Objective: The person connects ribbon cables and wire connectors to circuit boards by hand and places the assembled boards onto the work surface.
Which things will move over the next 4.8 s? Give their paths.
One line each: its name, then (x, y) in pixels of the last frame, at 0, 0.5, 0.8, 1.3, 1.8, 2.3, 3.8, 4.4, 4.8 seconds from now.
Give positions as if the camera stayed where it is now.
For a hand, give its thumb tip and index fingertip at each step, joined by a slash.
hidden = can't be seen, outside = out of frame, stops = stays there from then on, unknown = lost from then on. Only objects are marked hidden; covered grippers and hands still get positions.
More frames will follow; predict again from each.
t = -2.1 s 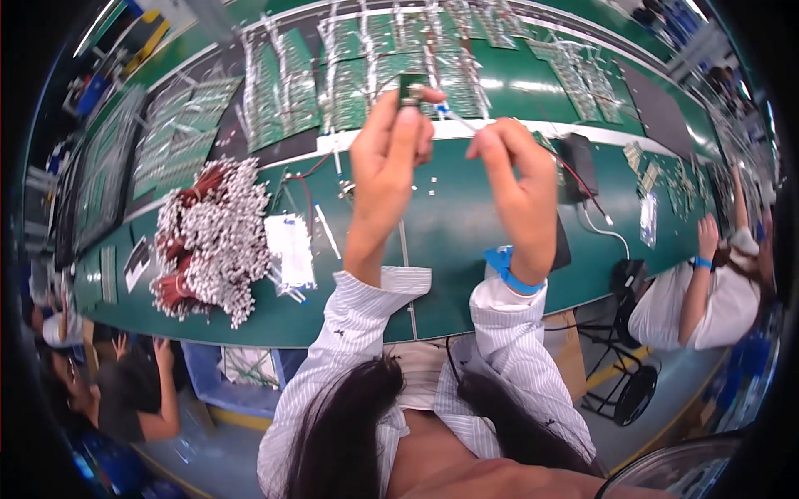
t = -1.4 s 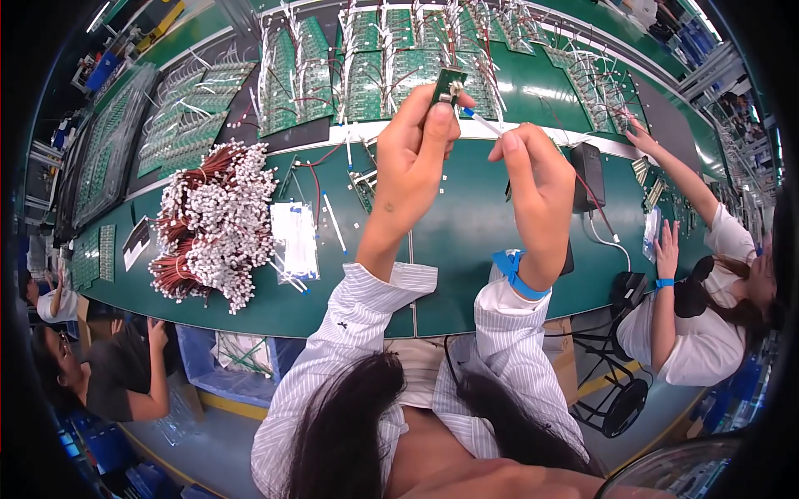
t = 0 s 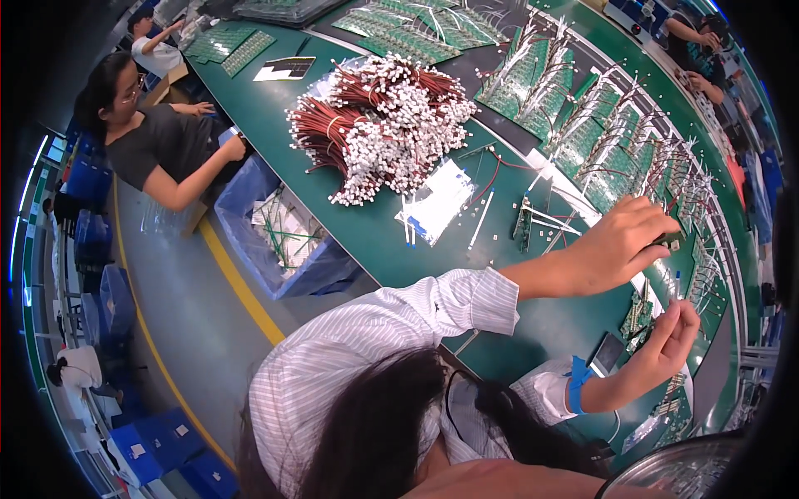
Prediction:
narrow green circuit board with white socket: (670, 235) (657, 239) (673, 256) (679, 291) (678, 294) (678, 288) (671, 290) stops
green circuit board with ribbon cable and red wire: (678, 287) (666, 294) (668, 295) (671, 308) (666, 309) (667, 307) (663, 323) stops
left hand: (663, 258)/(675, 233) (657, 254)/(668, 223) (663, 251)/(668, 214) (663, 267)/(674, 240) (662, 271)/(675, 245) (661, 270)/(675, 243) (657, 287)/(670, 249) (656, 289)/(671, 253) (655, 289)/(671, 260)
right hand: (677, 307)/(674, 303) (668, 314)/(668, 310) (667, 308)/(673, 307) (659, 314)/(672, 322) (654, 310)/(667, 318) (650, 305)/(662, 313) (659, 306)/(670, 309) stops

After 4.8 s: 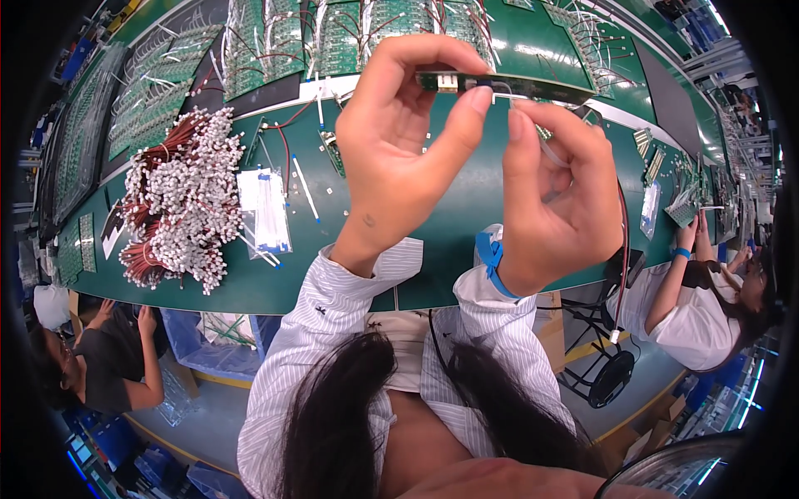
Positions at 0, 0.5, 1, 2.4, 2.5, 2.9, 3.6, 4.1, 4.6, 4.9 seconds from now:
narrow green circuit board with white socket: (509, 86) (536, 88) (542, 87) (526, 79) (525, 80) (485, 67) (427, 42) (363, 38) (422, 92) (328, 58)
green circuit board with ribbon cable and red wire: (547, 140) (546, 136) (551, 137) (536, 141) (536, 142) (516, 128) (401, 153) (388, 118) (441, 218) (432, 196)
left hand: (488, 104)/(468, 53) (489, 97)/(480, 51) (491, 95)/(487, 52) (483, 95)/(480, 59) (482, 95)/(479, 60) (450, 80)/(434, 48) (385, 58)/(357, 31) (330, 40)/(311, 15) (396, 60)/(423, 51) (286, 44)/(306, 23)
right hand: (515, 117)/(533, 106) (512, 114)/(534, 103) (519, 112)/(540, 103) (499, 101)/(520, 93) (499, 103)/(521, 94) (476, 113)/(499, 91) (449, 112)/(447, 85) (482, 139)/(474, 121) (588, 162)/(529, 156) (684, 177)/(628, 186)

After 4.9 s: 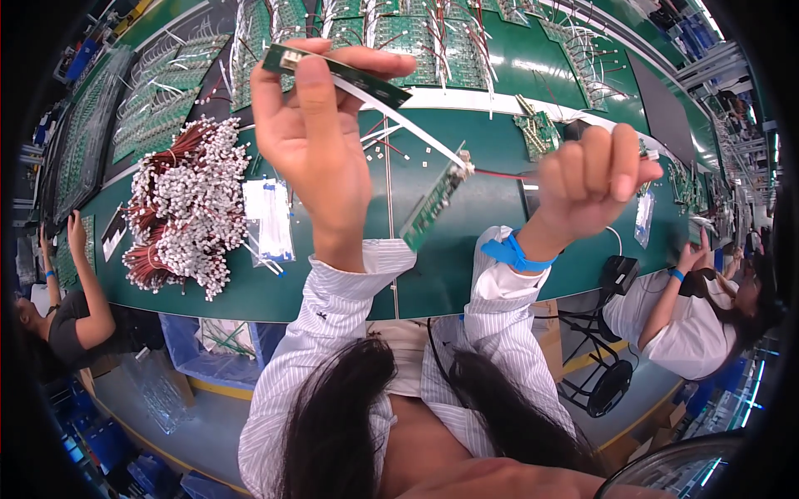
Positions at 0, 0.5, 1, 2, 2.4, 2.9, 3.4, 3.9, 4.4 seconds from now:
narrow green circuit board with white socket: (343, 75) (402, 61) (455, 78) (467, 92) (476, 89) (481, 95) (477, 92) hidden hidden
green circuit board with ribbon cable and red wire: (436, 202) (445, 187) (453, 140) (458, 168) (470, 155) (485, 141) (497, 130) (567, 185) (611, 229)
left hand: (306, 59)/(323, 40) (418, 78)/(429, 54) (444, 94)/(467, 61) (453, 113)/(473, 75) (456, 115)/(467, 78) (470, 127)/(466, 86) (455, 106)/(469, 68) (437, 89)/(459, 63) (422, 85)/(442, 65)
right hand: (669, 180)/(614, 191) (603, 141)/(562, 167) (474, 117)/(469, 118) (471, 125)/(478, 123) (485, 125)/(477, 115) (489, 140)/(482, 123) (526, 119)/(525, 116) (644, 169)/(645, 176) (617, 133)/(612, 125)

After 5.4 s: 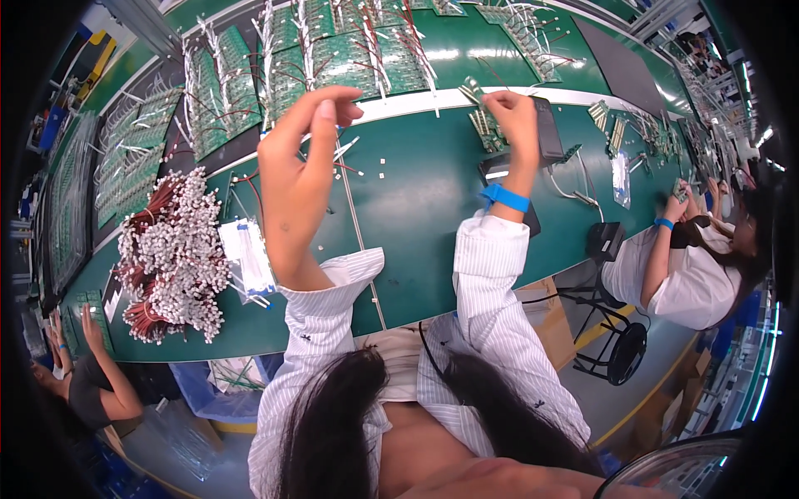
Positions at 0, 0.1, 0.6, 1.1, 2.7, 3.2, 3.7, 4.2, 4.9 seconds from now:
narrow green circuit board with white socket: (474, 92) (469, 73) (394, 92) (400, 101) (155, 161) (155, 183) (210, 146) (236, 125) (331, 118)
green circuit board with ribbon cable and red wire: hidden hidden (297, 198) (297, 198) (297, 198) (297, 198) (332, 146) (314, 176) (350, 208)
left hand: (333, 107)/(352, 93) (351, 107)/(365, 89) (393, 118)/(400, 111) (391, 127)/(391, 121) (168, 153)/(137, 118) (149, 168)/(120, 139) (205, 129)/(183, 94) (250, 108)/(228, 75) (366, 118)/(341, 65)
right hand: (482, 99)/(485, 99) (477, 89)/(476, 88) (420, 103)/(434, 110) (399, 106)/(414, 122) (367, 149)/(373, 146) (327, 202)/(334, 195) (374, 163)/(380, 153) (341, 182)/(346, 156) (398, 167)/(403, 149)

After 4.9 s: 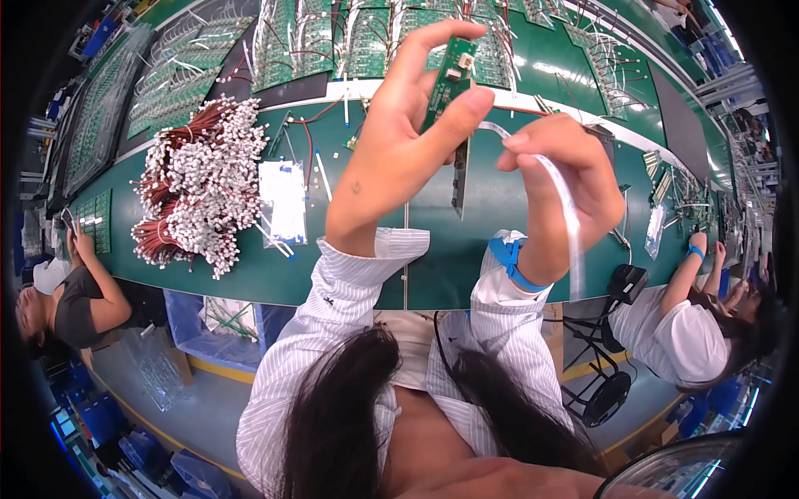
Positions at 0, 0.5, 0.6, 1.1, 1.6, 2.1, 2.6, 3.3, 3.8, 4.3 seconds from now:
narrow green circuit board with white socket: (451, 81) (446, 75) (438, 80) (451, 69) (466, 67) (499, 94) (527, 83) (532, 82) (526, 83) (523, 86)
green circuit board with ribbon cable and red wire: (461, 175) (529, 198) (506, 198) (479, 148) (484, 96) (545, 170) (544, 114) (561, 155) (554, 148) (555, 147)
left hand: (491, 94)/(472, 35) (449, 59)/(466, 30) (440, 56)/(458, 27) (455, 52)/(447, 16) (450, 51)/(426, 9) (484, 93)/(480, 58) (468, 68)/(484, 53) (473, 68)/(486, 52) (477, 70)/(487, 51) (485, 82)/(491, 67)
right hand: (508, 151)/(520, 136) (609, 163)/(580, 149) (549, 142)/(528, 133) (477, 118)/(477, 112) (510, 114)/(511, 117) (548, 119)/(554, 122) (538, 133)/(560, 121) (523, 130)/(543, 121) (518, 119)/(534, 113) (513, 120)/(528, 111)

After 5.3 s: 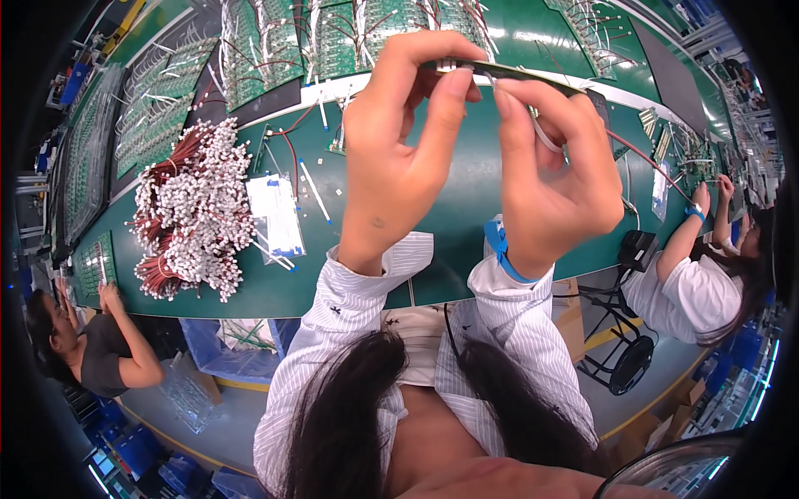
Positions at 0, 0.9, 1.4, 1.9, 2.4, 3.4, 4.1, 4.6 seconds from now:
narrow green circuit board with white socket: (509, 74) (475, 64) (420, 34) (439, 54) (384, 54) (379, 55) (380, 77) (391, 46)
green circuit board with ribbon cable and red wire: (552, 137) (483, 164) (420, 134) (434, 149) (503, 170) (432, 58) (429, 63) (425, 64)
left hand: (466, 77)/(466, 48) (455, 81)/(430, 52) (371, 49)/(360, 31) (403, 60)/(390, 38) (352, 51)/(343, 36) (392, 55)/(377, 27) (393, 74)/(380, 52) (407, 67)/(395, 45)
right hand: (503, 100)/(517, 91) (514, 88)/(535, 83) (440, 98)/(440, 99) (430, 80)/(409, 66) (596, 54)/(542, 52) (465, 96)/(471, 75) (471, 89)/(470, 71) (477, 106)/(466, 82)

